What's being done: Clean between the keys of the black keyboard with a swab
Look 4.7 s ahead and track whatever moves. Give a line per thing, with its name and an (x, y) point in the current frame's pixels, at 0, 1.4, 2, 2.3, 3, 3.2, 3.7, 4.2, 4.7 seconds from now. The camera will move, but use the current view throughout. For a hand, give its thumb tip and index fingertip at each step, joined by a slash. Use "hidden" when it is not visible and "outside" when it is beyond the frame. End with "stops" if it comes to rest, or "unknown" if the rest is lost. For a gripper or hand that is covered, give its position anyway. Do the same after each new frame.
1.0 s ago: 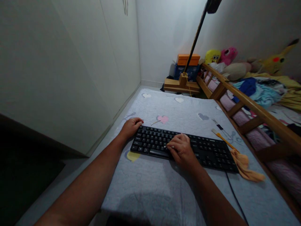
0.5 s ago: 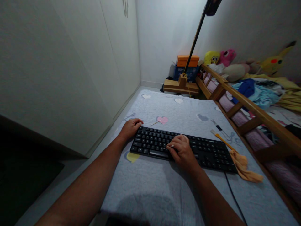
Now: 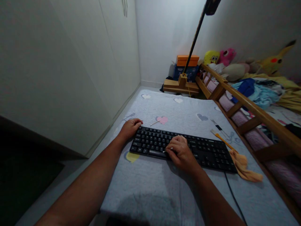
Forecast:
white-tipped cotton swab: (168, 150) (171, 147) (167, 150) (169, 146) (165, 145) (164, 146) (162, 150) (163, 146) (163, 150)
right hand: (167, 149)/(166, 154) (168, 145)/(167, 149) (167, 148)/(166, 153) (167, 145)/(165, 149) (164, 144)/(162, 148) (162, 145)/(160, 148) (161, 148)/(160, 152) (162, 145)/(161, 149) (162, 149)/(162, 153)

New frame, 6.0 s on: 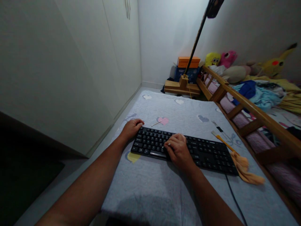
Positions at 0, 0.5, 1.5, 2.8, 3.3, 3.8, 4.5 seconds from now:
white-tipped cotton swab: (166, 146) (166, 145) (164, 146) (159, 147) (160, 146) (160, 149) (164, 145)
right hand: (166, 145)/(164, 149) (164, 145)/(163, 148) (162, 144)/(161, 147) (158, 146)/(157, 149) (159, 145)/(157, 148) (158, 148)/(158, 152) (163, 145)/(162, 149)

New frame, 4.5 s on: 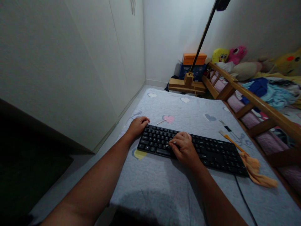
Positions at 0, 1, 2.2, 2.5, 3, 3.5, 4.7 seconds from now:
white-tipped cotton swab: (171, 144) (166, 144) (170, 143) (171, 146) (168, 147) (166, 145) (165, 143)
right hand: (170, 143)/(168, 147) (166, 143)/(163, 146) (169, 143)/(168, 147) (170, 145)/(168, 149) (167, 146)/(166, 151) (165, 144)/(164, 148) (163, 142)/(161, 145)

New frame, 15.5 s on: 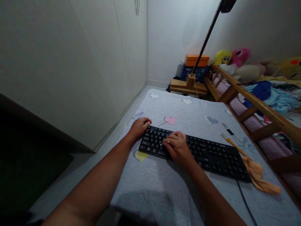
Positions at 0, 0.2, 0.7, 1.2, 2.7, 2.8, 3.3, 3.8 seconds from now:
left hand: (149, 123)/(152, 125) (149, 123)/(152, 124) (149, 123)/(152, 124) (149, 123)/(152, 124) (153, 123)/(153, 123) (154, 124)/(154, 124) (161, 135)/(163, 132) (162, 140)/(165, 140)

